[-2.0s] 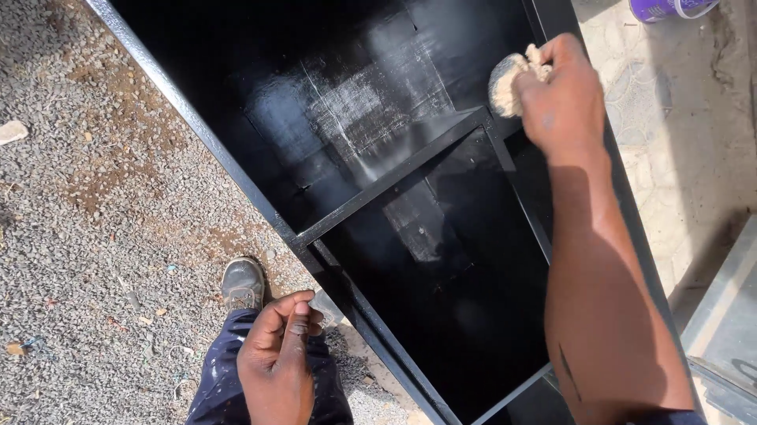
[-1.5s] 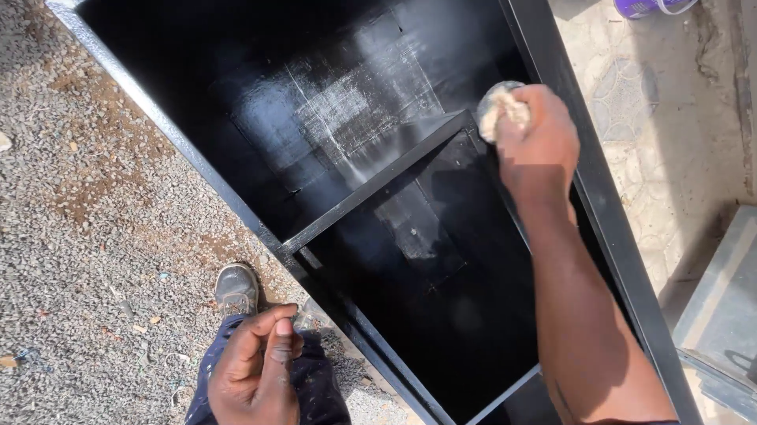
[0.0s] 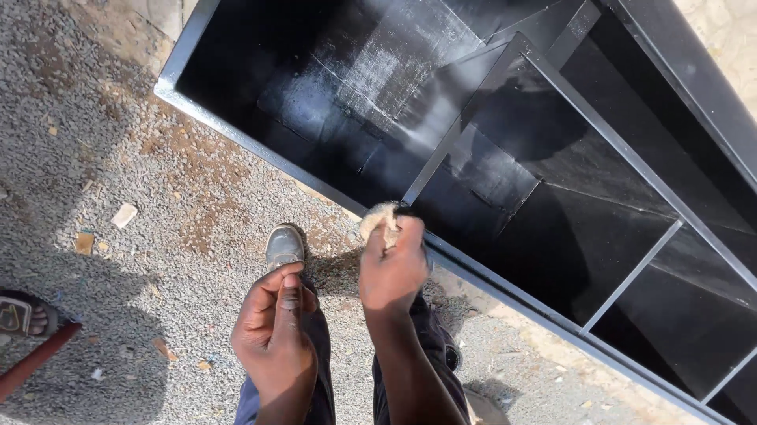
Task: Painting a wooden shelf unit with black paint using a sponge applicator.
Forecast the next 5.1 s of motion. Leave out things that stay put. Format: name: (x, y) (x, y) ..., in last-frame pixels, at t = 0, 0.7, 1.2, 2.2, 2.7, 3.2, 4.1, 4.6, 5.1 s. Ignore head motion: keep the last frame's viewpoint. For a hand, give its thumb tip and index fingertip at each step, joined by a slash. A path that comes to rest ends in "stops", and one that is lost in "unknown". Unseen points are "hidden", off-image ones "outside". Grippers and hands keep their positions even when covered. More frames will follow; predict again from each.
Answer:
paint-stained sponge applicator: (382, 221) (558, 336) (419, 215) (444, 198) (556, 291) (417, 224) (488, 251) (592, 338) (517, 292)
left hand: (289, 280)/(298, 267) (349, 255)/(359, 247) (329, 234)/(341, 225) (329, 230)/(343, 222) (424, 264)/(428, 259) (396, 251)/(405, 244) (447, 261)/(448, 253) (514, 285)/(513, 275) (543, 273)/(540, 266)
right hand: (384, 226)/(394, 227) (560, 337)/(578, 352) (413, 225)/(426, 211) (442, 202)/(441, 189) (560, 295)/(555, 280) (420, 223)/(415, 209) (485, 249)/(494, 260) (606, 336)/(601, 345) (506, 299)/(520, 288)

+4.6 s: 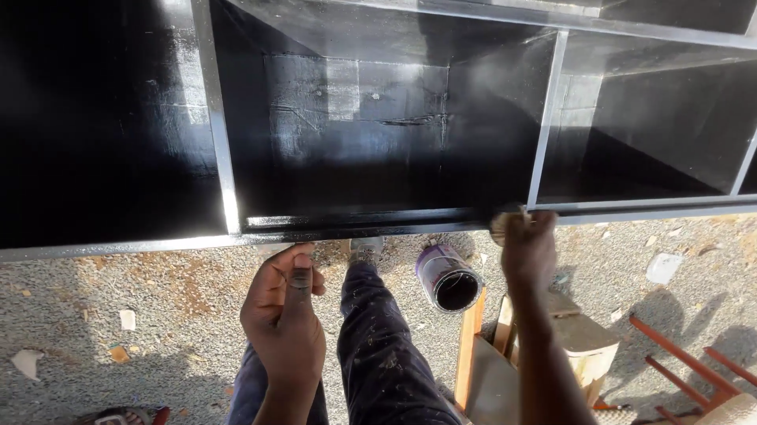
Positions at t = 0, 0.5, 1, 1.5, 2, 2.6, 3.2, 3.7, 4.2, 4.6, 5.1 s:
paint-stained sponge applicator: (509, 226) (412, 223) (459, 218) (487, 187) (370, 201) (276, 178) (412, 204) (291, 191) (487, 196) (494, 311) (477, 303)
left hand: (302, 263)/(308, 248) (318, 236)/(326, 225) (409, 243)/(411, 234) (324, 221)/(328, 210) (93, 226)/(106, 215) (114, 227)/(135, 212) (139, 231)/(160, 217) (196, 222)/(215, 212) (282, 255)/(287, 242) (452, 338)/(452, 326) (494, 356)/(481, 338)
right hand: (517, 217)/(524, 226) (404, 237)/(412, 217) (466, 209)/(460, 226) (490, 176)/(494, 183) (367, 195)/(368, 197) (265, 169)/(279, 175) (423, 209)/(409, 198) (282, 203)/(287, 201) (494, 192)/(496, 197) (505, 308)/(500, 320) (479, 302)/(477, 306)

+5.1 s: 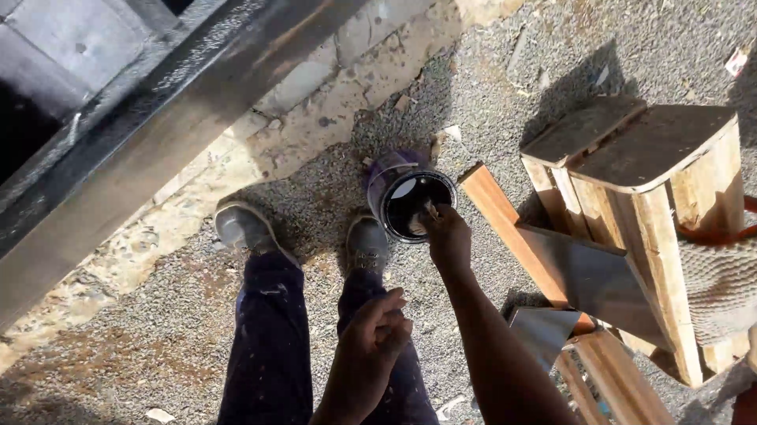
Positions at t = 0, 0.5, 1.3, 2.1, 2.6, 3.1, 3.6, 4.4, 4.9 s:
paint-stained sponge applicator: (422, 217) (408, 201) (408, 208) (402, 213) (395, 219) outside outside outside outside
left hand: (409, 324)/(402, 291) (400, 252)/(399, 240) (400, 249)/(401, 242) (389, 251)/(393, 243) (352, 279)/(362, 262) outside unknown
right hand: (422, 215)/(426, 220) (413, 192)/(417, 198) (416, 201)/(420, 203) (412, 208)/(412, 210) (405, 213)/(387, 209) outside outside outside outside

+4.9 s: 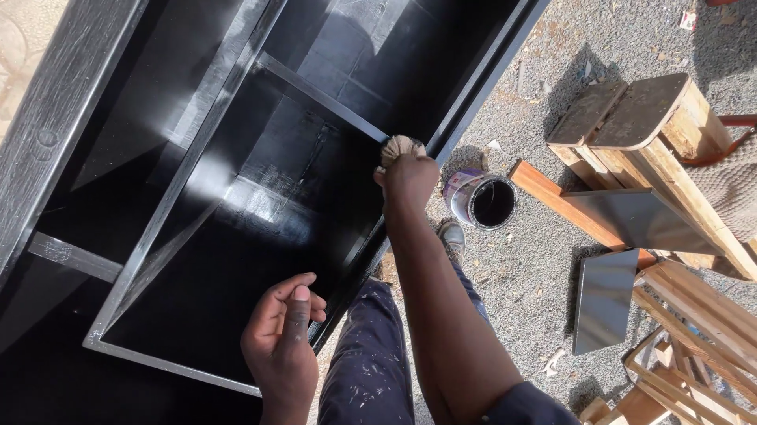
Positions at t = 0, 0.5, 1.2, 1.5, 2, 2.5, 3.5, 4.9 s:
paint-stained sponge applicator: (400, 152) (398, 174) (348, 139) (293, 102) (346, 148) (288, 56) (413, 169) (403, 153)
left hand: (300, 290)/(315, 278) (300, 301)/(317, 287) (301, 314)/(317, 297) (276, 328)/(294, 308) (268, 317)/(283, 295) (337, 249)/(343, 231) (354, 233)/(358, 216) (367, 252)/(366, 235)
right hand: (399, 164)/(399, 158) (396, 213)/(415, 185) (358, 131)/(363, 137) (279, 86)/(311, 92) (346, 132)/(362, 138) (316, 43)/(278, 55) (400, 172)/(393, 154) (404, 146)/(402, 157)

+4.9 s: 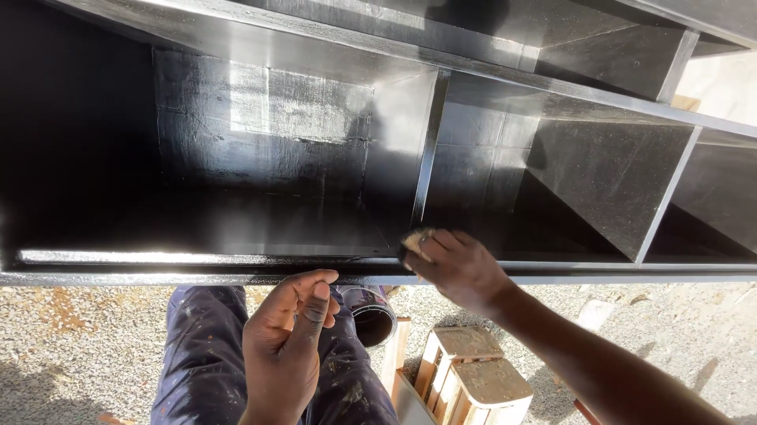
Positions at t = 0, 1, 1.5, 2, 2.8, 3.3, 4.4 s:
paint-stained sponge applicator: (416, 248) (393, 277) (369, 247) (363, 244) (367, 250) (263, 228) (348, 249)
left hand: (322, 289)/(334, 274) (293, 290)/(306, 273) (231, 282)/(250, 266) (78, 271)/(110, 254) (17, 227)/(63, 216) outside outside
right hand: (422, 246)/(414, 250) (398, 264)/(391, 258) (363, 232)/(370, 250) (367, 230)/(369, 238) (362, 244)/(366, 252) (263, 234)/(254, 212) (340, 246)/(350, 249)

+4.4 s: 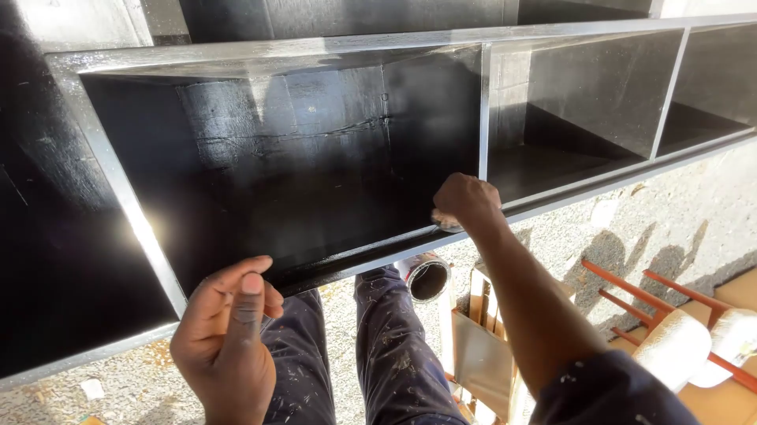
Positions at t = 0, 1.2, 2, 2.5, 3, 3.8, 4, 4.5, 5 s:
paint-stained sponge applicator: (446, 218) (443, 319) (414, 276) (424, 282) (419, 284) (420, 283) (421, 291) (461, 302) (460, 308)
left hand: (251, 277)/(262, 263) (456, 349)/(453, 343) (448, 319)/(435, 304) (446, 312)/(433, 304) (446, 310)/(434, 303) (440, 306)/(429, 300) (437, 303)/(429, 294) (441, 306)/(434, 316) (365, 290)/(371, 310)
right hand: (441, 218)/(445, 218) (447, 321)/(444, 328) (422, 277)/(416, 279) (433, 279)/(426, 277) (424, 281)/(421, 280) (424, 280)/(426, 284) (425, 283)/(427, 287) (470, 290)/(458, 294) (458, 285)/(447, 304)

